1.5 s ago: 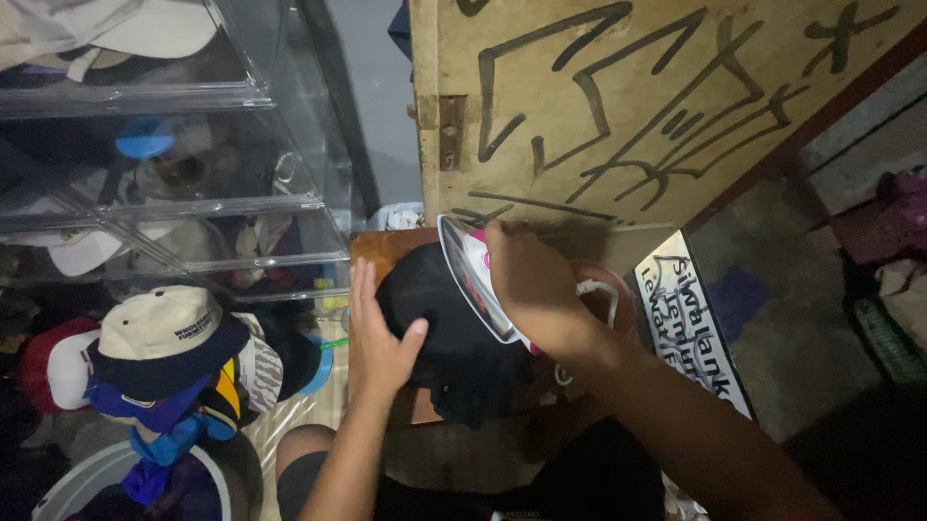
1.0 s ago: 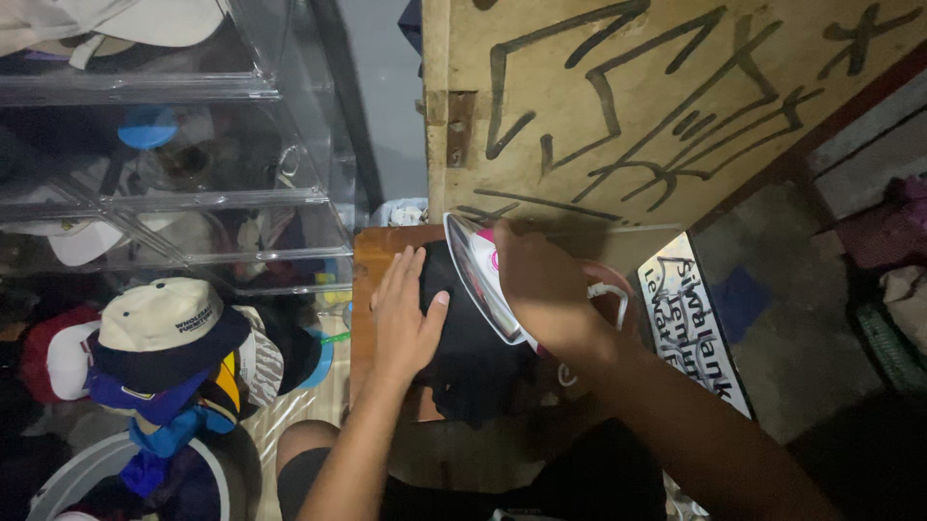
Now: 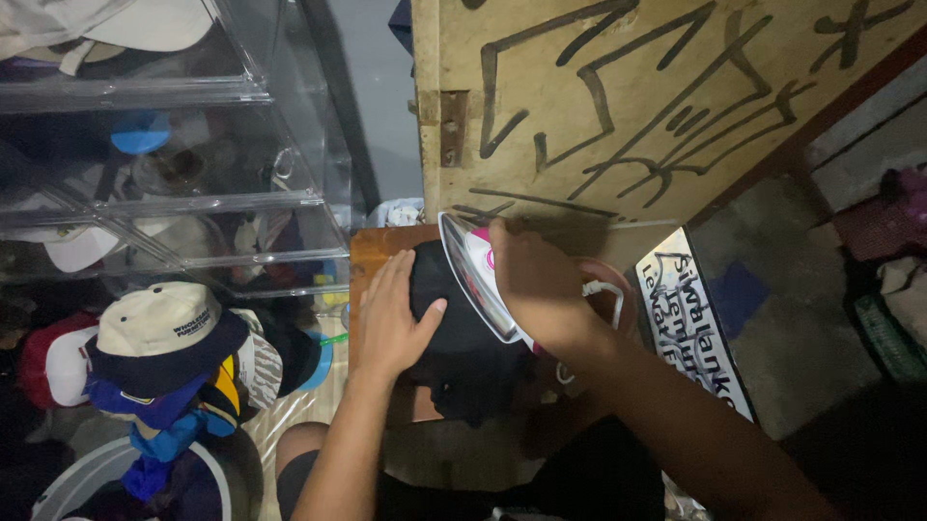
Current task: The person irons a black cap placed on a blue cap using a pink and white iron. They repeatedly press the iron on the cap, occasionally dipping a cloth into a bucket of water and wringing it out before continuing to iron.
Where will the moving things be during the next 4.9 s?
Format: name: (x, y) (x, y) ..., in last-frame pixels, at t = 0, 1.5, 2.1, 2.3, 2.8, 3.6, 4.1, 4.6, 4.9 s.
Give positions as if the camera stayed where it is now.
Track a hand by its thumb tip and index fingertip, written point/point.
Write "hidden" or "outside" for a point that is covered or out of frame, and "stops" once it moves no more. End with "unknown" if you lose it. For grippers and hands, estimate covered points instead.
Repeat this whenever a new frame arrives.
pink and white iron: (488, 279) (509, 301) (502, 298) (506, 313) (507, 313) (507, 314) (492, 281) (494, 298) (482, 271)
left hand: (446, 310)/(415, 259) (445, 312)/(414, 262) (446, 312)/(415, 268) (445, 312)/(414, 268) (453, 348)/(405, 280) (456, 362)/(399, 287) stops
right hand: (515, 257)/(506, 257) (541, 293)/(538, 292) (529, 280)/(536, 287) (531, 302)/(530, 294) (532, 302)/(531, 303) (524, 310)/(520, 284) (512, 259)/(512, 257) (525, 275)/(515, 289) (488, 248)/(492, 250)

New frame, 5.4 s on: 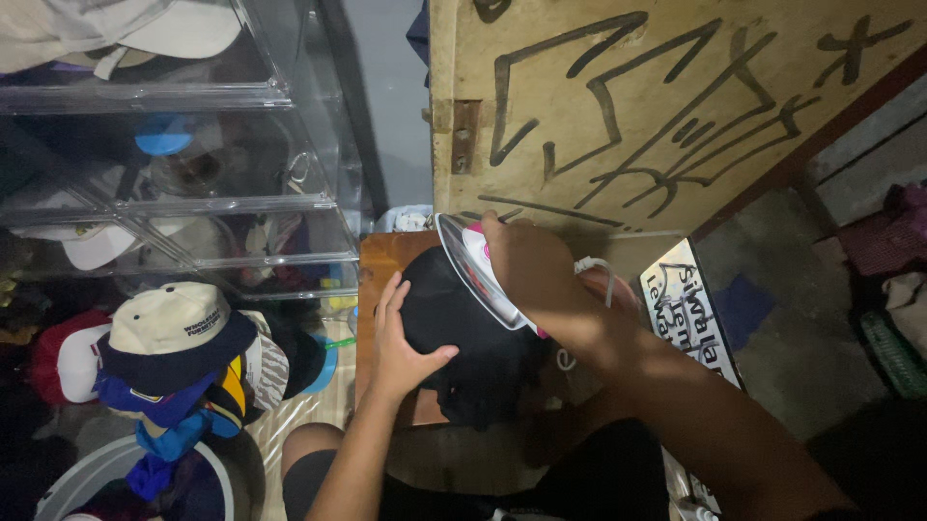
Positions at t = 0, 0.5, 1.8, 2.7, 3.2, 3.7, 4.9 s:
pink and white iron: (490, 272) (489, 272) (504, 274) (507, 266) (503, 284) (483, 260) (505, 297)
right hand: (506, 241)/(500, 235) (504, 242)/(499, 243) (521, 257)/(524, 255) (516, 237)/(526, 245) (518, 264)/(517, 263) (495, 230)/(492, 238) (532, 275)/(540, 295)

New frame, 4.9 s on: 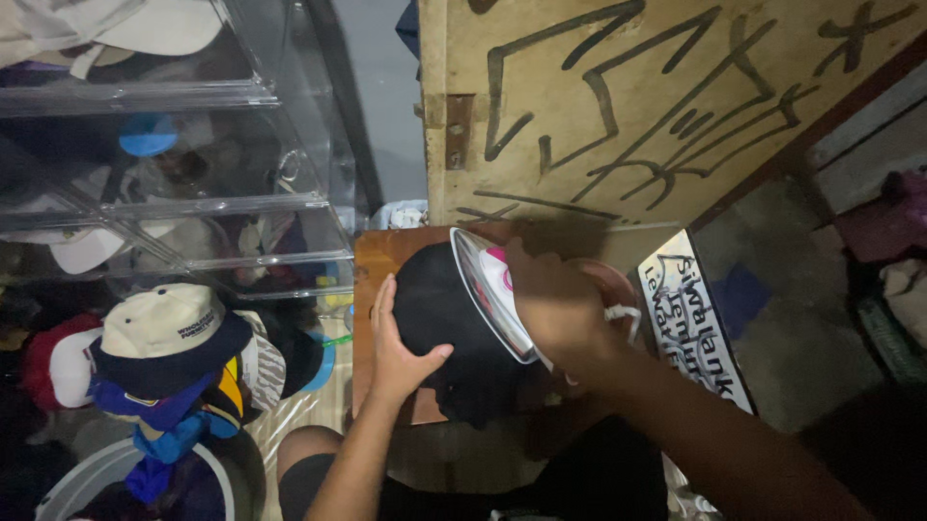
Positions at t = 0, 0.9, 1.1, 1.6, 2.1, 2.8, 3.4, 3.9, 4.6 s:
pink and white iron: (500, 297) (493, 260) (493, 260) (493, 260) (503, 313) (512, 329) (542, 330) (534, 316) (530, 334)
left hand: (453, 359)/(393, 289) (452, 359)/(390, 290) (451, 359)/(389, 289) (450, 358)/(389, 290) (451, 358)/(390, 290) (445, 355)/(389, 286) (421, 287)/(420, 248) (418, 282)/(409, 253) (413, 323)/(393, 288)
right hand: (527, 273)/(535, 294) (513, 235)/(510, 224) (514, 235)/(511, 219) (512, 231)/(513, 217) (530, 288)/(525, 279) (543, 339)/(548, 335) (553, 332)/(553, 307) (555, 324)/(558, 302) (548, 340)/(557, 317)

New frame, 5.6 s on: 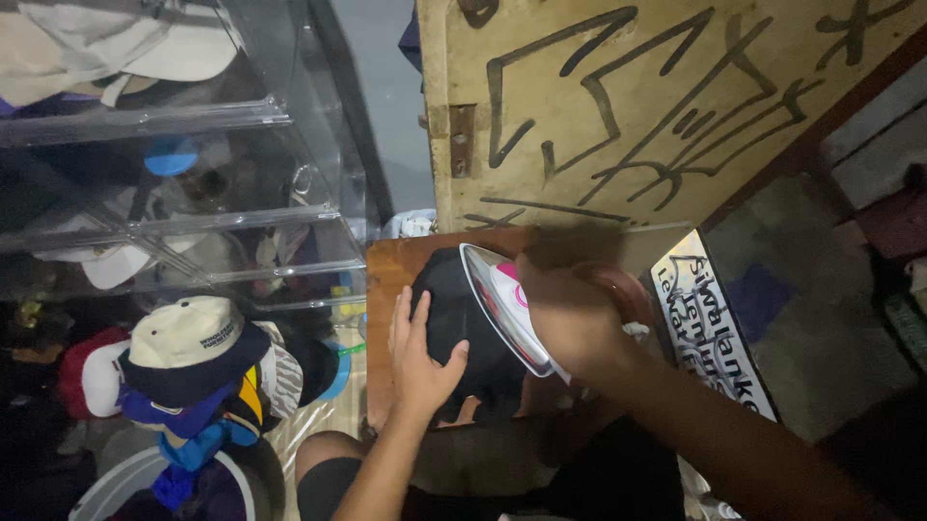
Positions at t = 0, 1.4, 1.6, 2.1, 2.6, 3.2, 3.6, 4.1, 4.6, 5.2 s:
pink and white iron: (514, 310) (505, 299) (505, 299) (504, 299) (504, 298) (505, 298) (504, 299) (504, 299) (519, 305) (517, 289)
left hand: (466, 356)/(429, 300) (478, 369)/(425, 303) (497, 386)/(427, 317) (496, 390)/(427, 322) (505, 388)/(440, 314) (506, 389)/(452, 302) stops
right hand: (545, 289)/(534, 300) (536, 280)/(518, 258) (536, 279)/(517, 258) (536, 285)/(517, 259) (538, 291)/(522, 255) (537, 283)/(519, 260) (538, 285)/(520, 259) (539, 285)/(521, 258) (559, 293)/(546, 277) (543, 266)/(540, 269)

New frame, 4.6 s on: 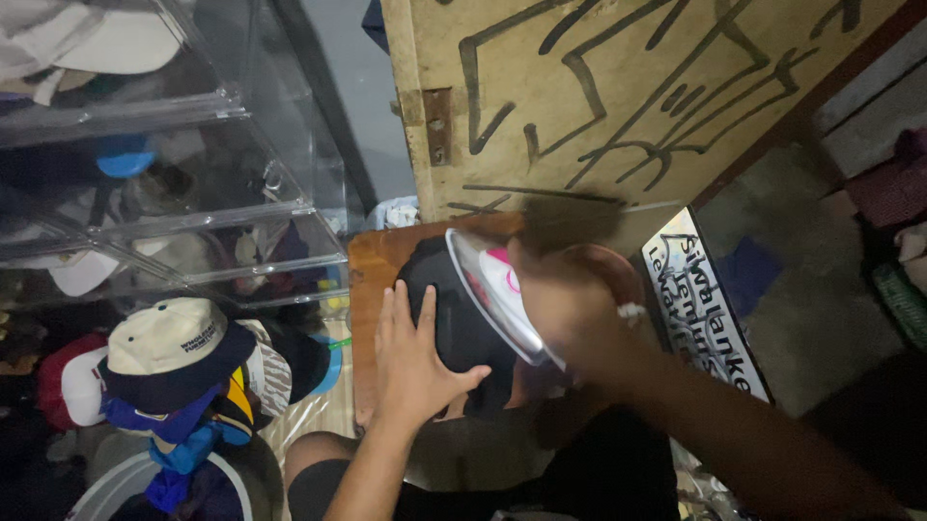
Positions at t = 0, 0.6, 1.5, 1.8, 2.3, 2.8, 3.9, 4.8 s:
pink and white iron: (501, 297) (498, 281) (506, 291) (514, 269) (594, 383) (529, 315) (518, 317) (522, 321)
black cap: (458, 323) (456, 320) (456, 321) (465, 318) (449, 339) stops
left hand: (491, 385)/(431, 294) (487, 385)/(431, 295) (488, 384)/(430, 297) (487, 386)/(426, 298) (415, 408)/(372, 304) (416, 335)/(385, 285) (432, 337)/(385, 290) (412, 327)/(379, 298)
right hand: (542, 282)/(528, 266) (523, 256)/(521, 259) (508, 253)/(510, 256) (525, 236)/(524, 230) (590, 362)/(576, 342) (540, 315)/(525, 282) (537, 317)/(526, 287) (537, 318)/(541, 295)

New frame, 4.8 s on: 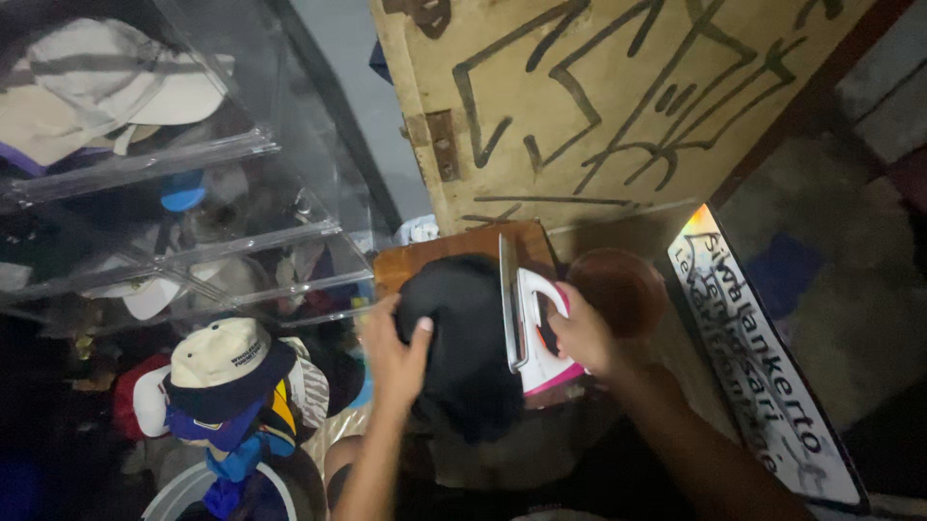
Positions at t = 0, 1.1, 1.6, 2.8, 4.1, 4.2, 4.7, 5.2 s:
pink and white iron: (536, 321) (548, 342) (555, 349) (492, 307) (542, 285) (553, 315) (547, 298) (566, 354)
black cap: (462, 342) (457, 336) (455, 331) (446, 326) (450, 332) (454, 334) (464, 338) (466, 351)
left hand: (428, 328)/(398, 303) (403, 334)/(401, 301) (425, 342)/(394, 320) (461, 351)/(402, 319) (453, 377)/(407, 353) (435, 371)/(393, 341) (433, 373)/(397, 351) (439, 335)/(419, 291)
right hand: (548, 317)/(553, 295) (563, 328)/(574, 314) (577, 346)/(568, 314) (523, 288)/(511, 287) (560, 282)/(531, 253) (571, 312)/(557, 285) (575, 299)/(545, 287) (582, 343)/(578, 312)

